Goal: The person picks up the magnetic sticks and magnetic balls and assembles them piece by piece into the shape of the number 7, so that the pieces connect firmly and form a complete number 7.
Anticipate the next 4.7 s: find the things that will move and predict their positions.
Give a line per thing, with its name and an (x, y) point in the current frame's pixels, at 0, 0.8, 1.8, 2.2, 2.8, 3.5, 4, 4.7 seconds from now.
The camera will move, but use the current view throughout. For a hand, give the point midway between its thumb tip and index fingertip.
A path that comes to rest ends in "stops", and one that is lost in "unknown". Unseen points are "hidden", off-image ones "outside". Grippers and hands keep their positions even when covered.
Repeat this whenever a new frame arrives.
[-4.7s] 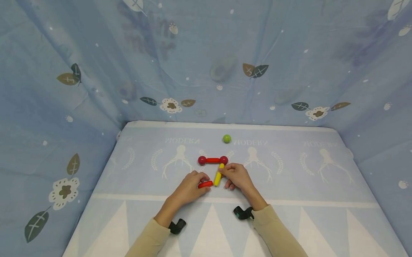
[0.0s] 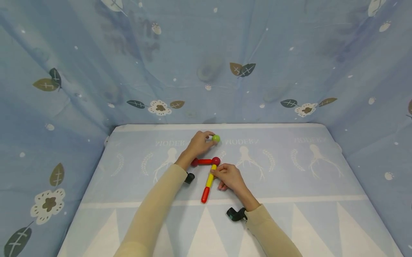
green magnetic ball: (216, 138) (206, 158) (196, 186) (196, 201) (198, 207) stops
left hand: (214, 139) (204, 159) (193, 189) (194, 203) (196, 210) (197, 205) (193, 170) (192, 173)

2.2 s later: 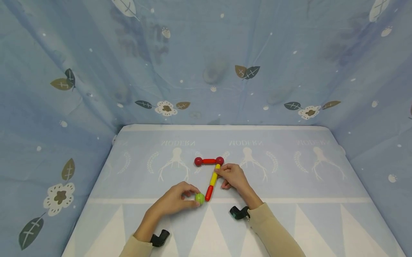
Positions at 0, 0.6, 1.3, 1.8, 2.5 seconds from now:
left hand: (198, 200) (200, 207) (201, 202) (197, 169) (196, 172)

